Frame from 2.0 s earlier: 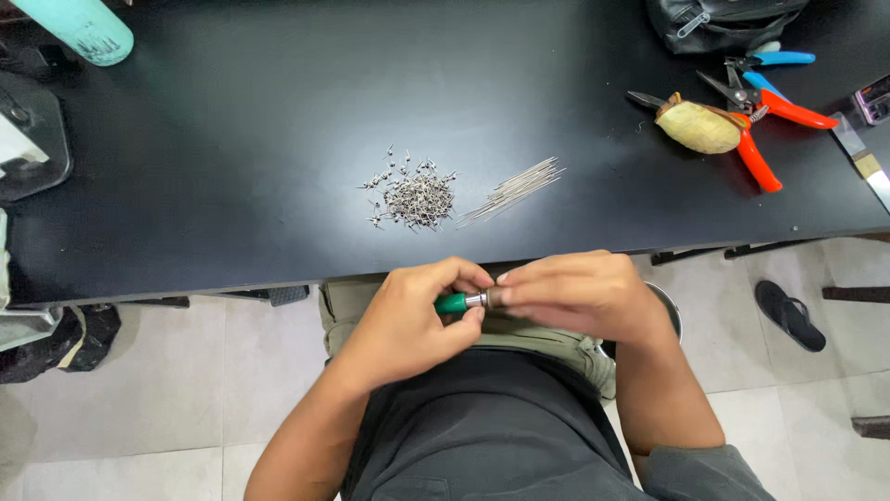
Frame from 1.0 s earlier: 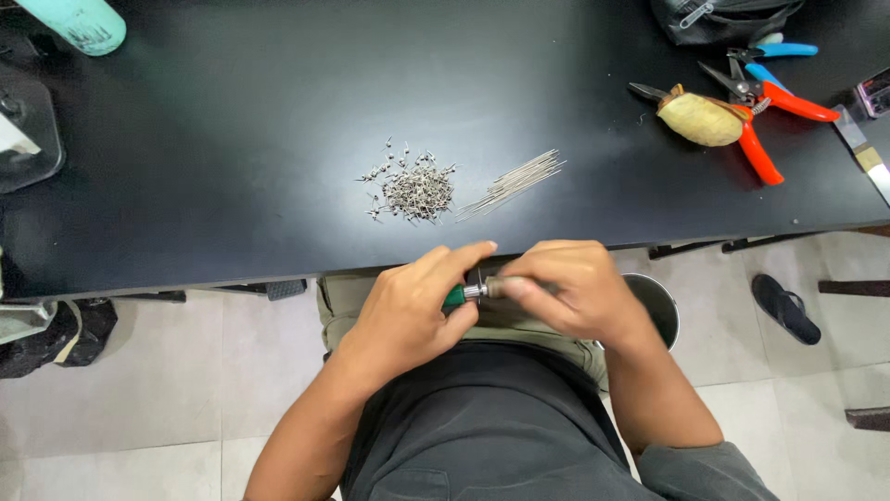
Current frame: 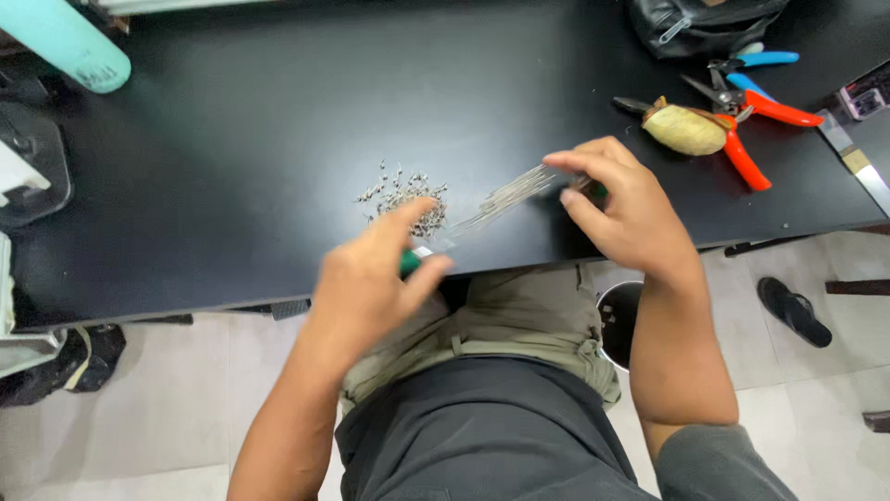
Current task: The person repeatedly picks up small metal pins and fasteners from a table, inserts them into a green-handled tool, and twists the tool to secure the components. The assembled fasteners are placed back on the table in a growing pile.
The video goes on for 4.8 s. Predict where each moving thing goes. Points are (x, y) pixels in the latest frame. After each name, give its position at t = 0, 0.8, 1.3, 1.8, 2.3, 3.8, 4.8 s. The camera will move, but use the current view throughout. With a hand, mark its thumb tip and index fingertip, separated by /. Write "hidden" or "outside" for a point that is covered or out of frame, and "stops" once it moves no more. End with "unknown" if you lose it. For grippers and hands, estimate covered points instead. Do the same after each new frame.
green-handled tool with thin metal rod: (412, 259) (434, 290) (460, 315) (455, 300) (458, 313) (462, 307) (432, 293)
green-handled twisting tool with round metal head: (590, 188) hidden hidden (526, 287) (497, 305) (502, 301) hidden
thin metal pin: hidden hidden (501, 289) (471, 259) hidden hidden hidden
left hand: (443, 262)/(431, 204) (459, 289)/(463, 258) (485, 319)/(502, 298) (477, 310)/(478, 283) (477, 322)/(485, 293) (470, 313)/(492, 275) (462, 293)/(466, 261)
right hand: (563, 196)/(553, 165) (532, 179)/(536, 184) (508, 267)/(510, 274) (524, 294)/(515, 284) (516, 313)/(512, 331) (504, 285)/(520, 314) (527, 175)/(532, 184)

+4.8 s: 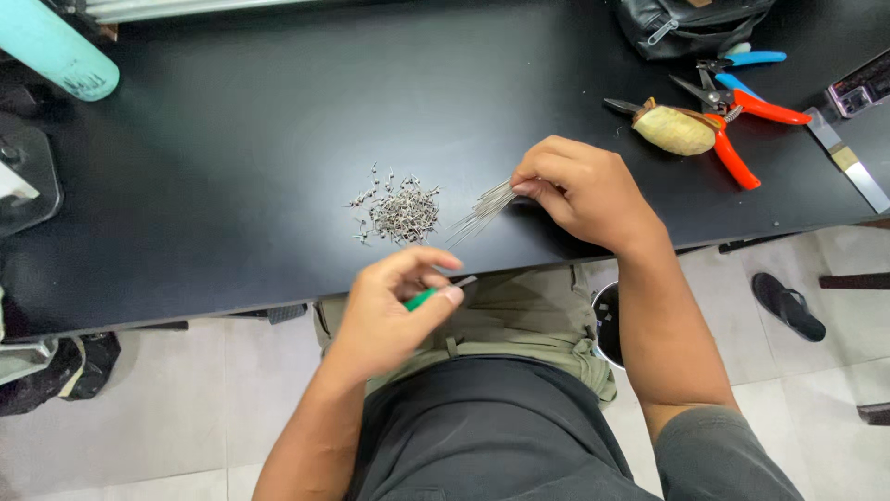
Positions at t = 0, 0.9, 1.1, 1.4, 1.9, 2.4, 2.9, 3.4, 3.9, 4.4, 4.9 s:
green-handled tool with thin metal rod: (424, 298) (455, 319) (449, 316) (443, 301) (450, 316) (456, 314) (457, 315) (458, 313) (371, 242) (436, 310) (459, 322)
green-handled twisting tool with round metal head: hidden hidden (527, 271) (515, 285) (493, 308) (501, 309) (501, 306) (497, 306) (571, 199) hidden hidden
thin metal pin: hidden (486, 311) (479, 315) (467, 289) (482, 326) (479, 329) hidden hidden hidden hidden hidden
thin metal pin: hidden (496, 208) (496, 208) (496, 208) (496, 208) (496, 208) (496, 208) (496, 208) (496, 208) (495, 256) (494, 311)
left hand: (454, 297)/(457, 266) (481, 325)/(492, 304) (475, 321)/(486, 304) (467, 305)/(467, 280) (471, 322)/(479, 298) (463, 308)/(480, 288) (466, 311)/(488, 278) (462, 310)/(481, 276) (403, 235)/(377, 200) (467, 309)/(478, 281) (486, 328)/(502, 307)
right hand: (517, 178)/(522, 187) (483, 304)/(497, 306) (488, 285)/(482, 271) (515, 290)/(503, 277) (504, 314)/(502, 314) (499, 317)/(491, 308) (504, 279)/(510, 316) (499, 287)/(515, 333) (534, 219)/(527, 181) (517, 197)/(523, 206) (496, 305)/(500, 295)

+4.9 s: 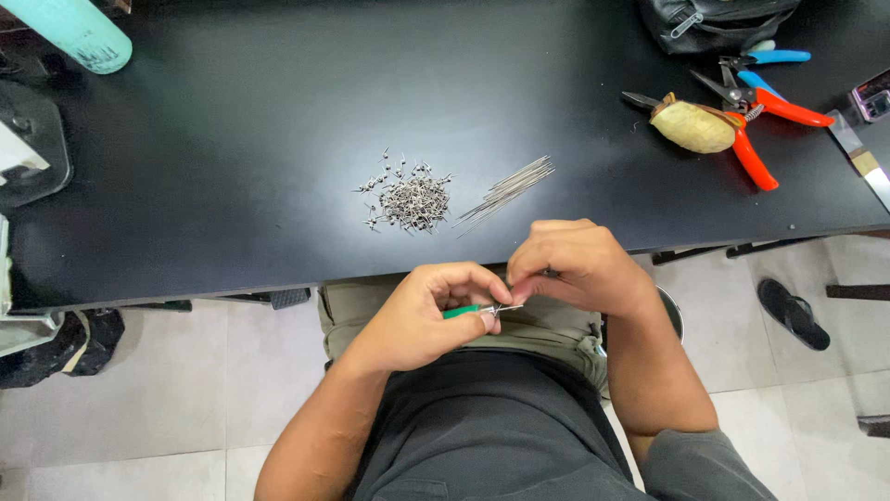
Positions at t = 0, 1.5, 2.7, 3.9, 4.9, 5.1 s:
green-handled tool with thin metal rod: (464, 312) (465, 307) (392, 242) (442, 295) (456, 309) (456, 312)
green-handled twisting tool with round metal head: hidden (509, 300) (584, 189) hidden hidden hidden
thin metal pin: hidden hidden hidden (508, 207) (492, 295) (490, 299)
left hand: (492, 319)/(509, 299) (476, 304)/(497, 270) (424, 236)/(408, 187) (472, 293)/(486, 279) (483, 316)/(501, 295) (483, 321)/(501, 300)
right hand: (503, 296)/(508, 287) (519, 276)/(522, 316) (553, 199)/(542, 160) (520, 198)/(520, 207) (499, 288)/(492, 273) (499, 285)/(492, 272)

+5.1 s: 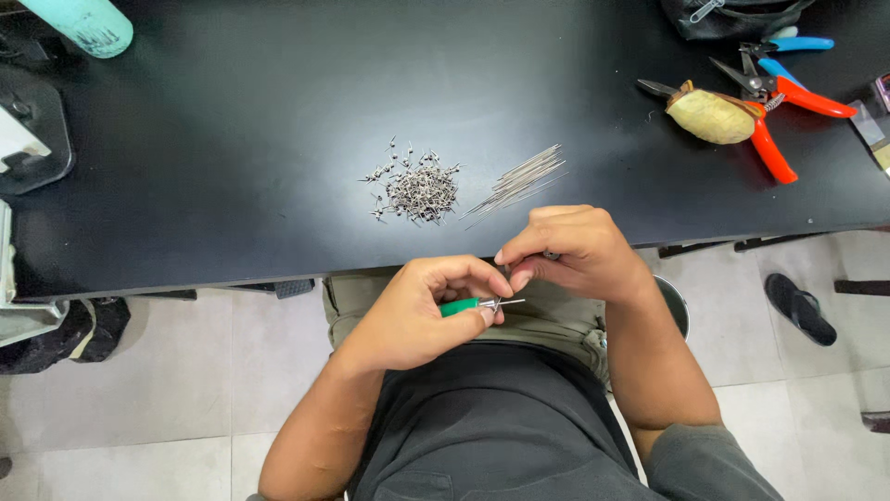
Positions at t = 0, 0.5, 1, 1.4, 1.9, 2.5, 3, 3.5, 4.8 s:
green-handled tool with thin metal rod: (464, 306) (456, 282) (458, 296) (478, 296) (477, 293) (471, 297) (452, 278) (412, 242) (473, 297)
green-handled twisting tool with round metal head: hidden (542, 259) (503, 287) (519, 292) (513, 284) (514, 289) (575, 218) hidden hidden
thin metal pin: (499, 294) (475, 246) (492, 288) (491, 293) (490, 299) hidden hidden hidden hidden
left hand: (492, 316)/(511, 295) (484, 288)/(485, 262) (481, 300)/(490, 275) (481, 297)/(502, 277) (471, 289)/(477, 289) (481, 300)/(505, 262) (473, 281)/(483, 257) (433, 241)/(452, 211) (497, 304)/(515, 288)
right hand: (509, 279)/(502, 265) (532, 271)/(521, 242) (521, 293)/(517, 314) (524, 261)/(540, 313) (521, 276)/(510, 269) (516, 275)/(523, 296) (560, 237)/(552, 201) (543, 172)/(551, 172) (530, 242)/(528, 247)

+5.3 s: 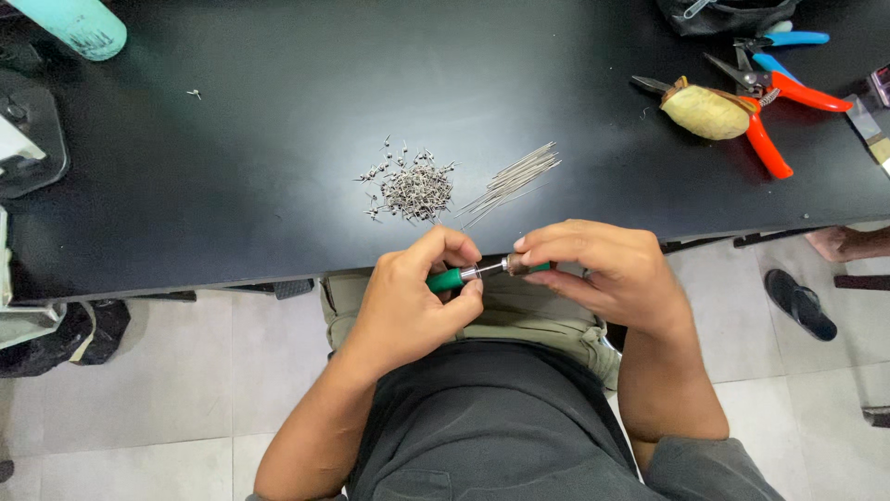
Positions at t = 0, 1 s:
green-handled tool with thin metal rod: (449, 280) (470, 293)
green-handled twisting tool with round metal head: (528, 264) (509, 286)
left hand: (478, 286)/(474, 263) (474, 286)/(499, 262)
right hand: (527, 272)/(521, 262) (515, 265)/(510, 298)

